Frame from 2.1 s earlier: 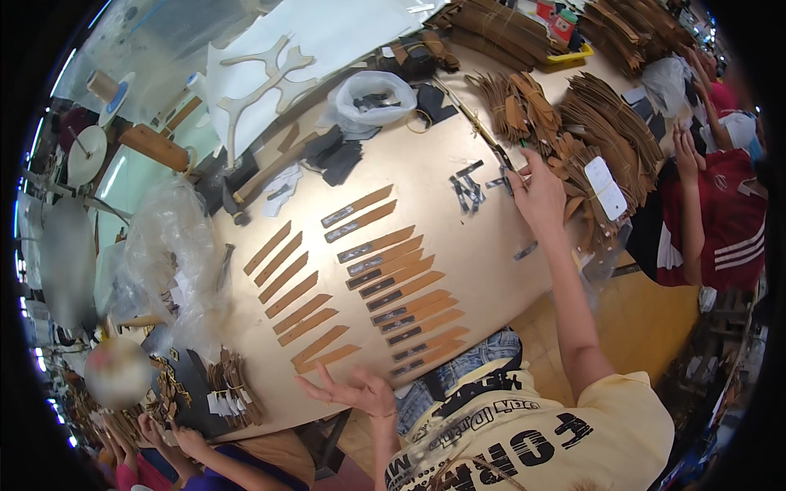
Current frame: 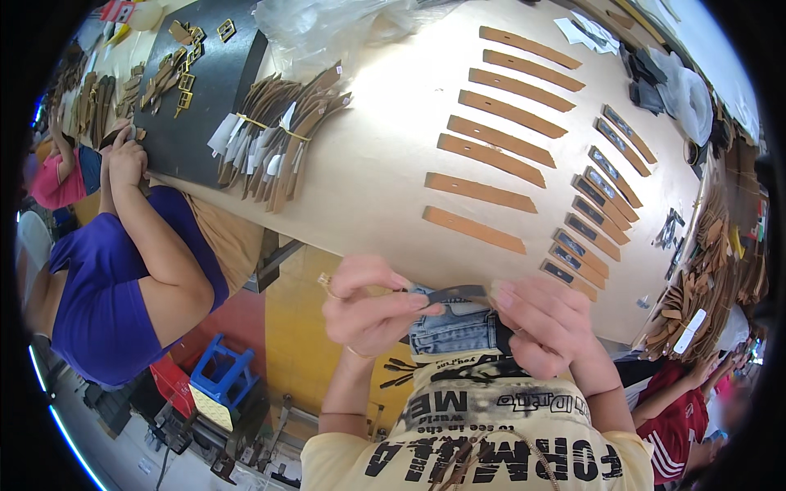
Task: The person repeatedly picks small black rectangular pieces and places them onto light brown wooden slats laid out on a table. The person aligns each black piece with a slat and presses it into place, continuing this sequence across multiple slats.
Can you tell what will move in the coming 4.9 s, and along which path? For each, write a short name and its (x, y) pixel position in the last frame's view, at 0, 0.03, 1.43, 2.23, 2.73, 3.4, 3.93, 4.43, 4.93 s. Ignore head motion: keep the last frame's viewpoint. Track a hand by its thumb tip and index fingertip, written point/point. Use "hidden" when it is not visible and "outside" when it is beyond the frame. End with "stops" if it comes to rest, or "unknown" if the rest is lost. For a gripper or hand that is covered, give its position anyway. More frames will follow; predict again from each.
small black strip: (454, 293) (450, 296) (451, 224) (449, 219) (440, 216) (454, 221) stops
left hand: (440, 297)/(421, 297) (439, 301)/(419, 302) (435, 224)/(425, 223) (434, 222)/(425, 222) (415, 221)/(416, 200) (399, 238)/(427, 209) (395, 229)/(407, 205) (421, 231)/(422, 204) (580, 280)/(608, 271)
right hand: (505, 320)/(513, 323) (508, 323)/(517, 326) (471, 237)/(474, 215) (467, 231)/(486, 196) (462, 229)/(478, 206) (489, 250)/(474, 226) (472, 255)/(461, 222) (651, 301)/(660, 292) (648, 292)/(657, 286)

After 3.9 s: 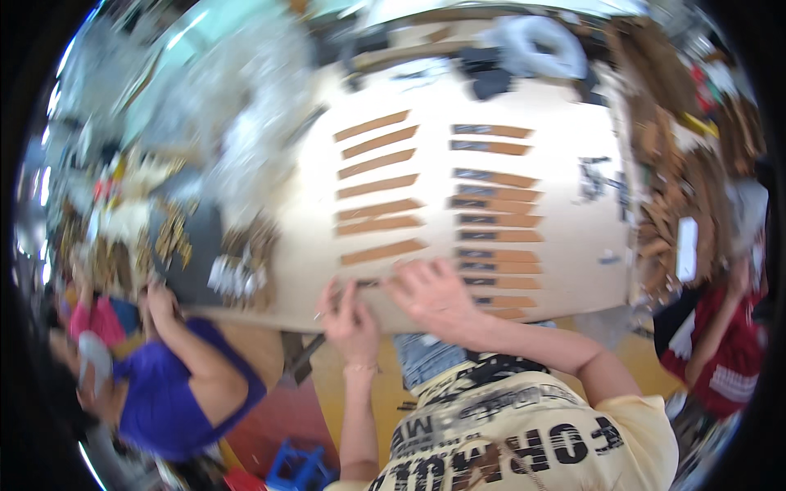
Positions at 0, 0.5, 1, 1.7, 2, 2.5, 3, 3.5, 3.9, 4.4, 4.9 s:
small black strip: (609, 259) (609, 259) (607, 263) (591, 219) (582, 221) (503, 265) (374, 282) (364, 261) stops
small black strip: hidden hidden hidden hidden (611, 247) (597, 250) (582, 252) stops
left hand: (352, 301)/(351, 282) (345, 297)/(329, 280) (495, 280)/(510, 260) (589, 231)/(578, 197) (589, 222)/(583, 199) (499, 261)/(503, 239) (368, 289)/(365, 281) (356, 269)/(350, 266) stops
right hand: (409, 299)/(387, 279) (618, 251)/(624, 237) (615, 244)/(623, 233) (602, 244)/(595, 243) (618, 258)/(613, 254) (529, 272)/(528, 254) (390, 282)/(386, 265) (387, 262)/(391, 232) (389, 258)/(397, 229) stops

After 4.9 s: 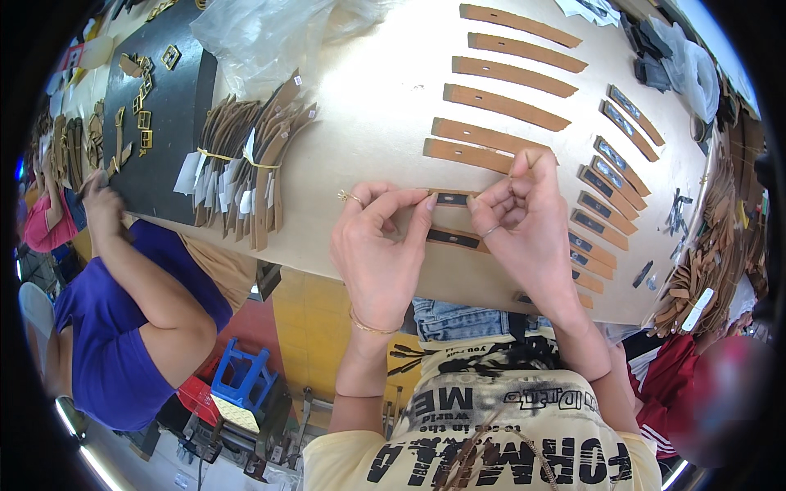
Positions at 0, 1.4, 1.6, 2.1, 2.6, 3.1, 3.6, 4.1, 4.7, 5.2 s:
small black strip: (453, 239) (453, 239) (453, 246) (452, 245) (471, 255) (471, 256) (466, 247) (452, 243) stops
light brown slat: (469, 200) (487, 204) stops
right hand: (479, 202)/(511, 174) (494, 249)/(486, 226) (468, 261)/(467, 246) (471, 256)/(471, 248) (473, 271)/(471, 262) (477, 267)/(472, 257) (496, 255)/(477, 234) (480, 264)/(458, 236) (471, 266)/(462, 234) (457, 266)/(452, 232)

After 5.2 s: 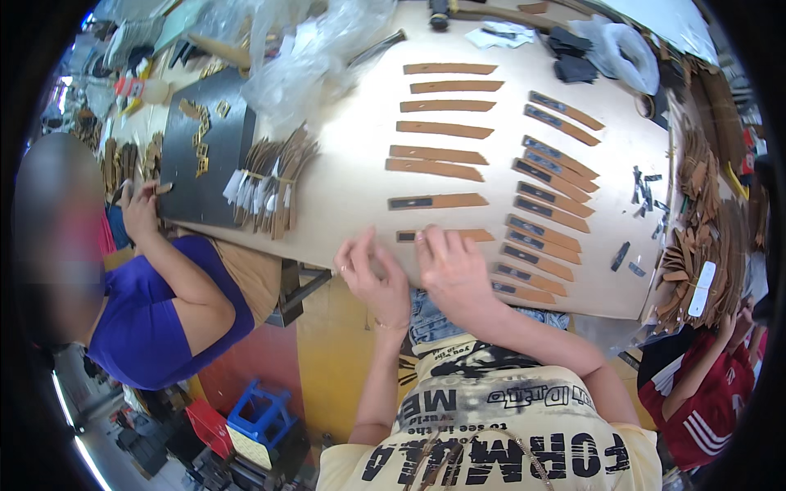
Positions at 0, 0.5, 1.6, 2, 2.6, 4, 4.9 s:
small black strip: (620, 255) (620, 255) (583, 225) (592, 231) (583, 211) (615, 196) (563, 179)
small black strip: hidden hidden (591, 250) (630, 229) hidden hidden (622, 225)
left hand: (390, 248)/(381, 230) (361, 247)/(364, 218) (589, 205)/(581, 203) (583, 228)/(591, 215) (588, 206)/(594, 196) (616, 202)/(628, 192) (550, 166)/(558, 159)
right hand: (432, 265)/(425, 236) (574, 249)/(582, 243) (605, 264)/(616, 256) (619, 241)/(627, 216) (608, 212)/(607, 210) (625, 212)/(630, 205) (628, 206)/(625, 221)

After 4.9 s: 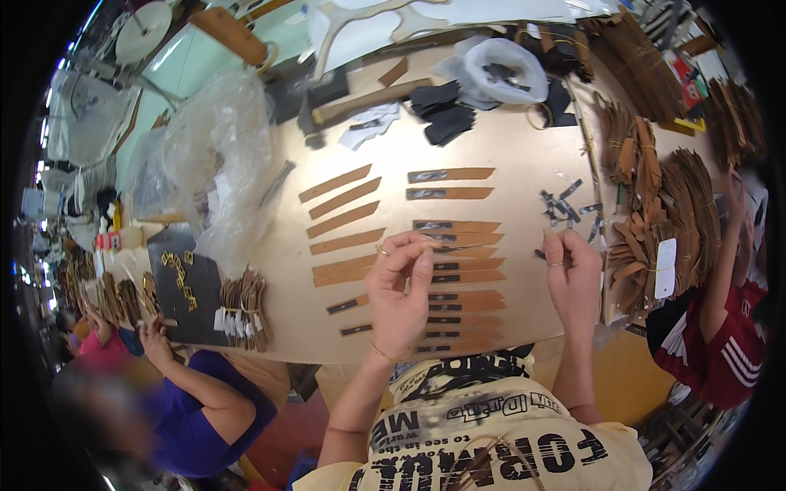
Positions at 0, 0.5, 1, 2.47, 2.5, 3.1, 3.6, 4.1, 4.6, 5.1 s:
small black strip: (457, 247) (408, 254) (489, 248) (324, 292) (322, 294) (317, 288) (316, 288) (318, 288) (321, 289) (330, 287)
left hand: (428, 254)/(436, 243) (415, 281)/(409, 258) (475, 263)/(473, 252) (380, 316)/(353, 285) (370, 316)/(344, 287) (334, 288)/(330, 288) (336, 289)/(331, 288) (336, 288)/(332, 287) (336, 291)/(328, 282) (339, 314)/(339, 286)
right hand: (537, 240)/(542, 251) (462, 265)/(459, 254) (515, 249)/(513, 239) (377, 286)/(366, 257) (374, 289)/(363, 259) (358, 285)/(353, 256) (356, 282)/(355, 259) (358, 282)/(355, 259) (359, 284)/(355, 263) (376, 295)/(351, 281)

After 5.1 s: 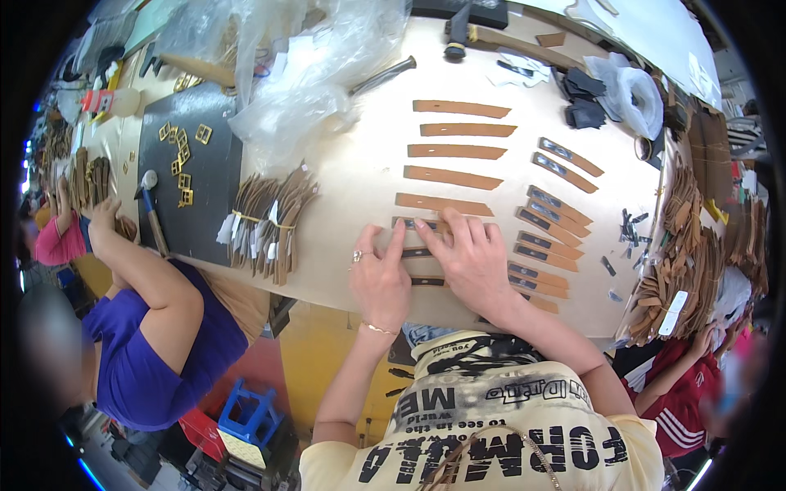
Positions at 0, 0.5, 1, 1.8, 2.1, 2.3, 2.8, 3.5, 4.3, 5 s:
small black strip: (608, 265) (608, 265) (594, 258) (604, 287) (606, 292) (605, 291) (603, 290) (594, 285) (513, 256) (440, 226)
left hand: (386, 255)/(401, 224) (364, 241)/(374, 213) (497, 254)/(511, 232) (599, 287)/(607, 278) (600, 282)/(617, 271) (598, 281)/(615, 270) (601, 272)/(604, 266) (596, 270)/(595, 266) (503, 253)/(504, 253) (424, 224)/(415, 225)
right hand: (447, 248)/(426, 223) (566, 254)/(579, 243) (598, 269)/(607, 266) (603, 294)/(614, 279) (607, 290)/(615, 280) (607, 290)/(614, 280) (607, 289)/(615, 283) (598, 288)/(602, 280) (532, 272)/(533, 252) (453, 232)/(451, 220)

